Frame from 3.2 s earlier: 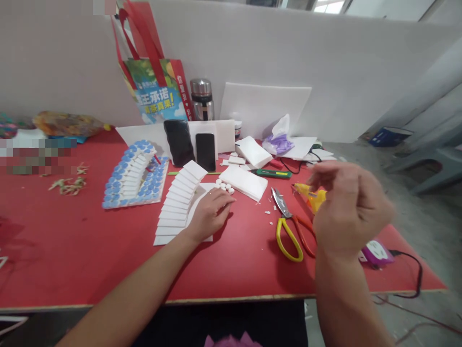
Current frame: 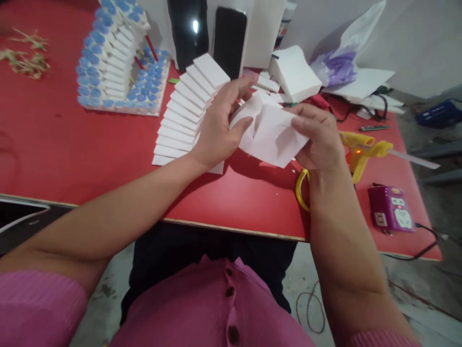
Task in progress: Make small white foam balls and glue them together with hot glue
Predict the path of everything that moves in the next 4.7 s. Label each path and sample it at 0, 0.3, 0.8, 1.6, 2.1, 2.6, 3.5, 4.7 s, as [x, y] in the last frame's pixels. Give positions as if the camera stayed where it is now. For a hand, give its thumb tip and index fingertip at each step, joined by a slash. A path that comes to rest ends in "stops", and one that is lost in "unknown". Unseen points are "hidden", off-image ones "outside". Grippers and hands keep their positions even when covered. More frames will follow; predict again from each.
white tissue sheet: [270, 131] [265, 138] [270, 132] [270, 139] [270, 143] [271, 140] [264, 132] [268, 143]
left hand: [256, 115]/[261, 73] [262, 125]/[268, 87] [257, 118]/[257, 105] [261, 119]/[256, 117] [260, 120]/[256, 117] [260, 115]/[255, 116] [255, 110]/[247, 110] [271, 119]/[255, 130]
right hand: [295, 110]/[284, 121] [271, 122]/[271, 123] [276, 119]/[281, 118] [268, 124]/[269, 118] [267, 132]/[266, 118] [267, 128]/[266, 116] [277, 121]/[269, 104] [277, 113]/[268, 106]

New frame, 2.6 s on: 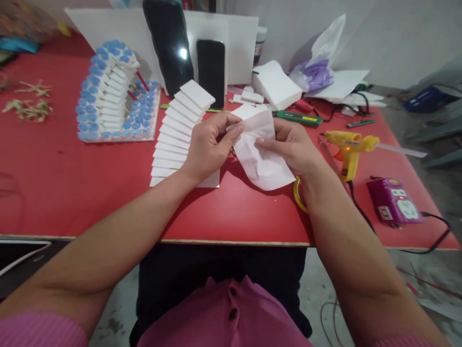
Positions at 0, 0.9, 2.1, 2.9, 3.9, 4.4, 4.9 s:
white tissue sheet: [261, 149] [255, 142] [261, 151] [265, 150] [266, 163] [266, 159] [264, 152]
left hand: [246, 129]/[242, 129] [241, 125]/[234, 126] [256, 132]/[244, 142] [237, 134]/[248, 129] [249, 141]/[255, 139] [247, 139]/[252, 133] [243, 130]/[245, 131]
right hand: [253, 141]/[252, 129] [262, 132]/[253, 117] [262, 125]/[254, 119] [274, 138]/[268, 129] [251, 149]/[245, 143] [250, 141]/[255, 143] [255, 142]/[248, 139]

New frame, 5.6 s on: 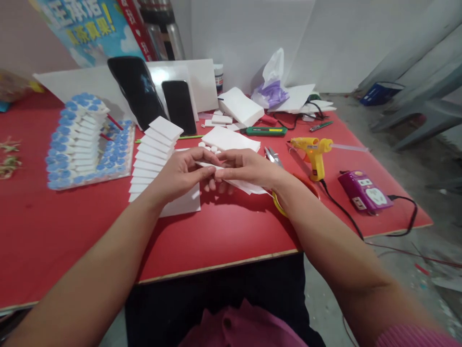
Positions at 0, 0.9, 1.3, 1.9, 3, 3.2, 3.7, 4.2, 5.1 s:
white tissue sheet: [242, 183] [251, 182] [246, 179] [231, 168] [230, 165] [229, 165] [230, 168] [237, 189] [238, 184]
left hand: [221, 169]/[219, 167] [218, 168]/[221, 170] [222, 168]/[220, 167] [222, 169]/[217, 167] [221, 163]/[215, 168] [222, 166]/[214, 168] [218, 167]/[216, 167] [212, 161]/[212, 164] [221, 160]/[222, 159]
right hand: [214, 173]/[208, 172] [221, 170]/[226, 174] [222, 167]/[226, 170] [223, 168]/[230, 174] [226, 165]/[230, 171] [224, 168]/[228, 174] [221, 167]/[229, 170] [213, 161]/[223, 167] [215, 156]/[227, 163]

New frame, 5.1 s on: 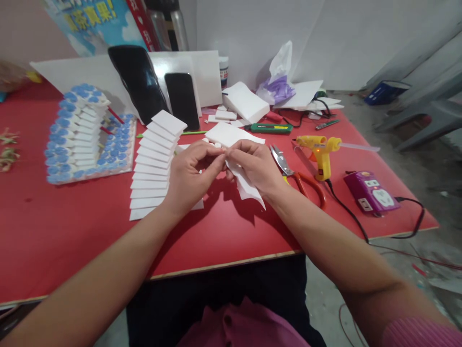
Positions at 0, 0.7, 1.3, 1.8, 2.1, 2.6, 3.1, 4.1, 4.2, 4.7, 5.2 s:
left hand: [227, 157]/[228, 156] [221, 151]/[222, 151] [221, 154]/[222, 154] [220, 152]/[219, 150] [220, 152]/[218, 151] [221, 154]/[220, 155] [217, 159]/[224, 159] [222, 156]/[223, 161] [222, 155]/[223, 158] [222, 157]/[225, 159] [226, 155]/[223, 156]
right hand: [221, 152]/[233, 159] [218, 149]/[227, 155] [221, 156]/[229, 163] [219, 144]/[225, 155] [218, 152]/[218, 156] [217, 152]/[229, 158] [218, 153]/[225, 158] [218, 157]/[227, 158] [226, 147]/[229, 157] [225, 142]/[218, 163] [216, 158]/[218, 160]

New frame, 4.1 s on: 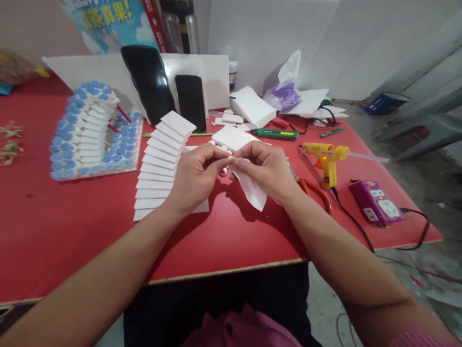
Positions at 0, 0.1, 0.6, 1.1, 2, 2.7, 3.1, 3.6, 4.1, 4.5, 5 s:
white tissue sheet: [250, 187] [249, 184] [257, 188] [254, 181] [248, 187] [247, 183] [241, 181] [251, 178] [230, 155] [237, 161] [230, 160]
left hand: [231, 159]/[232, 164] [231, 158]/[232, 161] [232, 160]/[235, 163] [236, 158]/[233, 159] [234, 159]/[241, 160] [236, 158]/[236, 156] [234, 158]/[232, 156] [232, 158]/[233, 155] [233, 156]/[230, 154] [238, 158]/[228, 158] [239, 164]/[227, 162]
right hand: [229, 160]/[236, 162] [237, 151]/[238, 161] [237, 145]/[227, 166] [228, 162]/[228, 163] [232, 156]/[235, 169] [233, 159]/[240, 165] [236, 146]/[237, 164] [234, 150]/[232, 159] [225, 158]/[231, 165] [234, 162]/[239, 169] [230, 162]/[234, 170]

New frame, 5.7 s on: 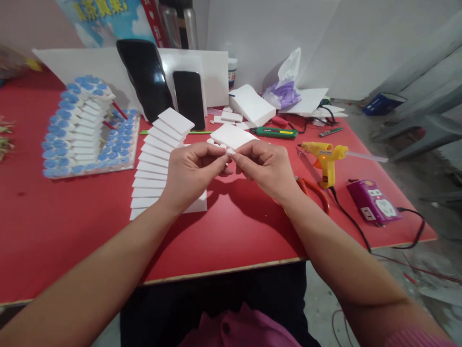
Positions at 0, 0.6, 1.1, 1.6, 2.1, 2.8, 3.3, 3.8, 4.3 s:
white tissue sheet: [231, 152] [232, 154] [230, 159] [244, 170] [237, 161] [250, 170] [232, 161] [228, 157] [233, 160]
right hand: [226, 153]/[234, 164] [226, 156]/[236, 165] [229, 159]/[237, 166] [228, 159]/[233, 159] [233, 159]/[232, 162] [232, 155]/[228, 161] [225, 162]/[232, 164] [231, 161]/[233, 169] [231, 162]/[235, 167]

